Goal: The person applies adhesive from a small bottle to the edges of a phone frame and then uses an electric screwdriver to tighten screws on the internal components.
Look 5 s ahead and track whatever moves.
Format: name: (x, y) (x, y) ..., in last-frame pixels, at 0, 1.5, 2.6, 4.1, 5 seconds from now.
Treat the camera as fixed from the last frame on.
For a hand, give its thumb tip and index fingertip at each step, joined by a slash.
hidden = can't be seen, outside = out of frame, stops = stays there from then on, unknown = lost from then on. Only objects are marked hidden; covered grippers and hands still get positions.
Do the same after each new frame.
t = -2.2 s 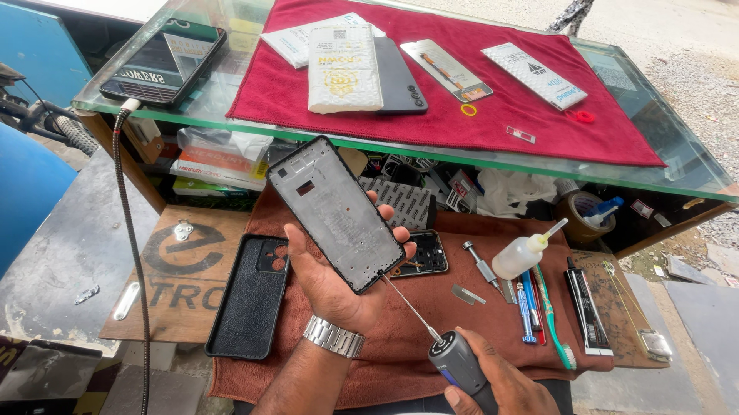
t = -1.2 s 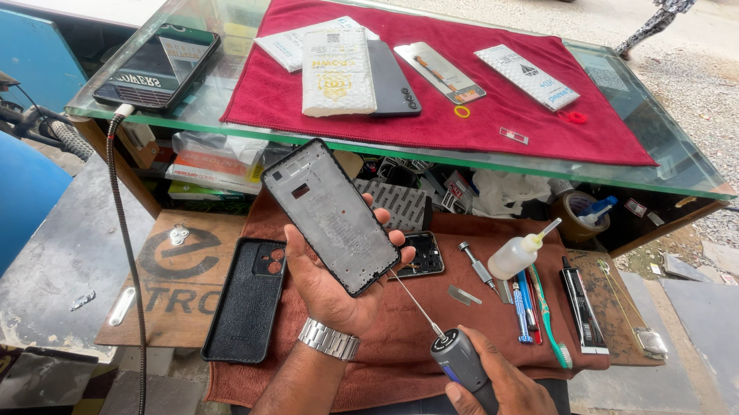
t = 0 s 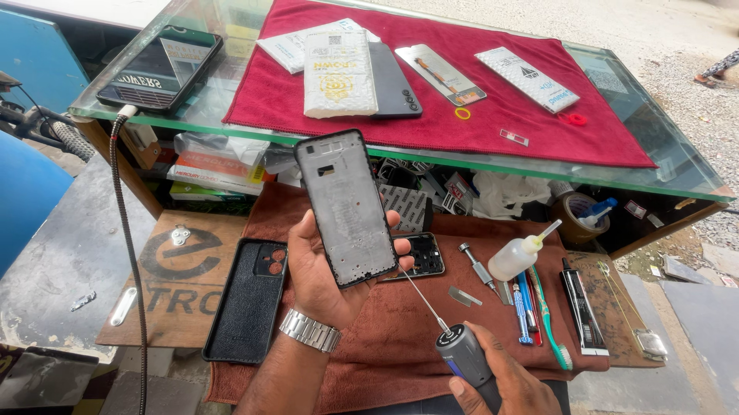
grey phone frame with black rim: (345, 209) (332, 211) (331, 211) (315, 214) (320, 219)
grey electric screwdriver with long thin bit: (464, 356) (456, 361) (457, 363) (450, 368) (444, 373)
left hand: (304, 211)/(371, 196) (287, 231)/(367, 194) (287, 231)/(365, 194) (301, 220)/(342, 186) (312, 229)/(348, 190)
right hand: (454, 368)/(471, 319) (454, 376)/(464, 325) (455, 376)/(464, 326) (445, 387)/(455, 329) (439, 392)/(447, 337)

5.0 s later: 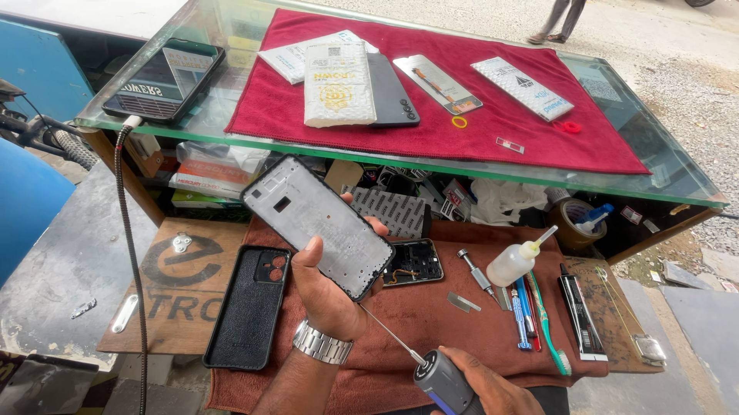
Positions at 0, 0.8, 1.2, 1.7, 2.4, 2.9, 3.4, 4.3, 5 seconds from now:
grey phone frame with black rim: (318, 228) (319, 217) (325, 216) (325, 217) (339, 216) (351, 216) (360, 224) (366, 237) (366, 244)
grey electric screwdriver with long thin bit: (443, 380) (454, 365) (455, 364) (456, 365) (457, 365) (455, 366) (458, 364) stops
left hand: (310, 238)/(345, 199) (290, 232)/(349, 194) (293, 236)/(366, 199) (293, 240)/(374, 208) (297, 213)/(369, 203) (307, 212)/(375, 209) (318, 215)/(383, 215) (329, 228)/(389, 213) (329, 232)/(389, 212)
right hand: (438, 400)/(446, 344) (448, 385)/(463, 329) (451, 383)/(463, 330) (452, 382)/(465, 332) (452, 380)/(466, 332) (450, 380)/(464, 331) (452, 381)/(467, 331) stops

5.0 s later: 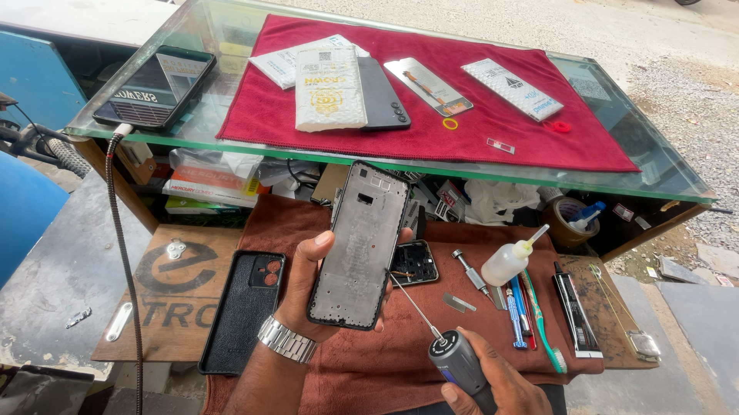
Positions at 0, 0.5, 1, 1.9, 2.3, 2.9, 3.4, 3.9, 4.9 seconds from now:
grey phone frame with black rim: (359, 246) (363, 249) (367, 255) (369, 260) (370, 258) (370, 267) (371, 273) (371, 282) (363, 260)
grey electric screwdriver with long thin bit: (457, 362) (460, 361) (462, 360) (465, 358) (466, 357) (470, 354) (474, 353) (483, 349) (458, 363)
left hand: (321, 235)/(382, 213) (323, 235)/(390, 223) (330, 238)/(396, 231) (329, 242)/(399, 236) (333, 241)/(400, 234) (335, 246)/(398, 257) (337, 248)/(405, 256) (339, 252)/(402, 263) (330, 246)/(389, 245)
right hand: (451, 379)/(465, 328) (453, 377)/(467, 327) (457, 376)/(471, 326) (457, 374)/(472, 322) (459, 373)/(474, 322) (464, 369)/(481, 321) (468, 369)/(486, 322) (477, 363)/(495, 319) (453, 378)/(466, 329)

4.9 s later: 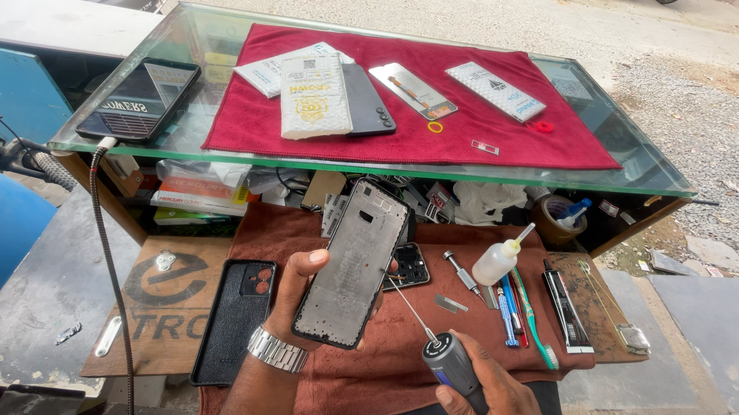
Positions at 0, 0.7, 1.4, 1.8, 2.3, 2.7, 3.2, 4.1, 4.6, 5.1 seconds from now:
grey phone frame with black rim: (352, 264) (351, 267) (356, 270) (357, 270) (360, 269) (354, 269) (357, 269) (359, 286) (359, 289) (342, 308)
grey electric screwdriver with long thin bit: (450, 363) (452, 361) (453, 360) (455, 359) (454, 360) (452, 360) (455, 358) (466, 352) (466, 356) (456, 364)
left hand: (318, 251)/(378, 248) (319, 255)/(367, 256) (327, 267)/(368, 260) (325, 269)/(356, 266) (328, 267)/(362, 261) (322, 262)/(372, 254) (325, 264)/(365, 260) (327, 264)/(386, 259) (370, 304)/(394, 244) (367, 257)/(392, 269)
right hand: (446, 378)/(458, 329) (447, 377)/(459, 327) (448, 375)/(460, 327) (448, 375)/(461, 326) (449, 376)/(461, 328) (447, 377)/(459, 327) (448, 372)/(463, 324) (456, 365)/(475, 319) (458, 371)/(472, 324) (436, 390)/(458, 325)

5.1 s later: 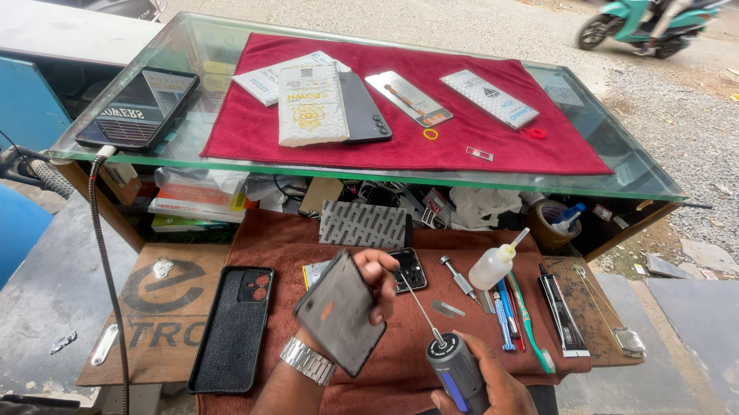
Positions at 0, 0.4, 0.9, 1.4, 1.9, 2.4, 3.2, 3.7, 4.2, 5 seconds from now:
grey phone frame with black rim: (341, 311) (341, 338) (345, 327) (278, 275) (319, 275) (318, 263) (375, 288) (395, 302) (401, 315) (342, 325)
grey electric screwdriver with long thin bit: (455, 365) (448, 364) (442, 360) (460, 368) (444, 369) (445, 369) (456, 362) (462, 360) (468, 356) (462, 361)
left hand: (365, 260)/(390, 271) (388, 270)/(394, 276) (360, 251)/(368, 258) (269, 229)/(278, 236) (265, 246)/(321, 243) (251, 237)/(327, 206) (325, 257)/(393, 235) (347, 268)/(420, 256) (361, 264)/(421, 256) (332, 244)/(416, 257)
right hand: (436, 391)/(456, 327) (434, 390)/(452, 328) (432, 389)/(450, 331) (446, 397)/(464, 340) (443, 387)/(450, 336) (444, 385)/(452, 335) (453, 374)/(464, 330) (460, 372)/(472, 330) (466, 367)/(477, 327) (458, 374)/(472, 327)

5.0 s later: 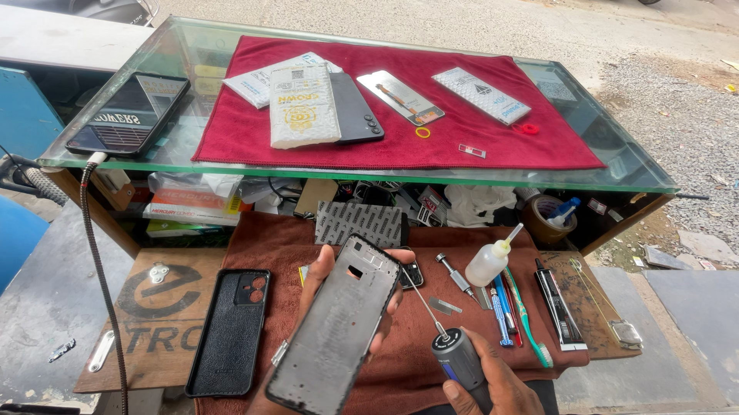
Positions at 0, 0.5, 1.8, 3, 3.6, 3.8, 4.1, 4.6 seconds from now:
grey phone frame with black rim: (335, 327) (313, 323) (403, 278) (255, 232) (261, 236) (258, 241) (255, 252) (265, 279)
grey electric screwdriver with long thin bit: (458, 360) (466, 359) (448, 321) (422, 382) (420, 380) (422, 378) (425, 374) (432, 366)
left hand: (322, 247)/(407, 258) (310, 235)/(391, 254) (372, 263)/(427, 264) (215, 263)/(280, 199) (222, 276)/(290, 207) (222, 281)/(290, 206) (249, 288)/(291, 213) (303, 300)/(292, 227)
right hand: (453, 374)/(468, 326) (461, 375)/(473, 327) (456, 319)/(445, 285) (431, 396)/(426, 349) (424, 389)/(422, 344) (425, 385)/(425, 341) (419, 400)/(430, 339) (424, 394)/(438, 332)

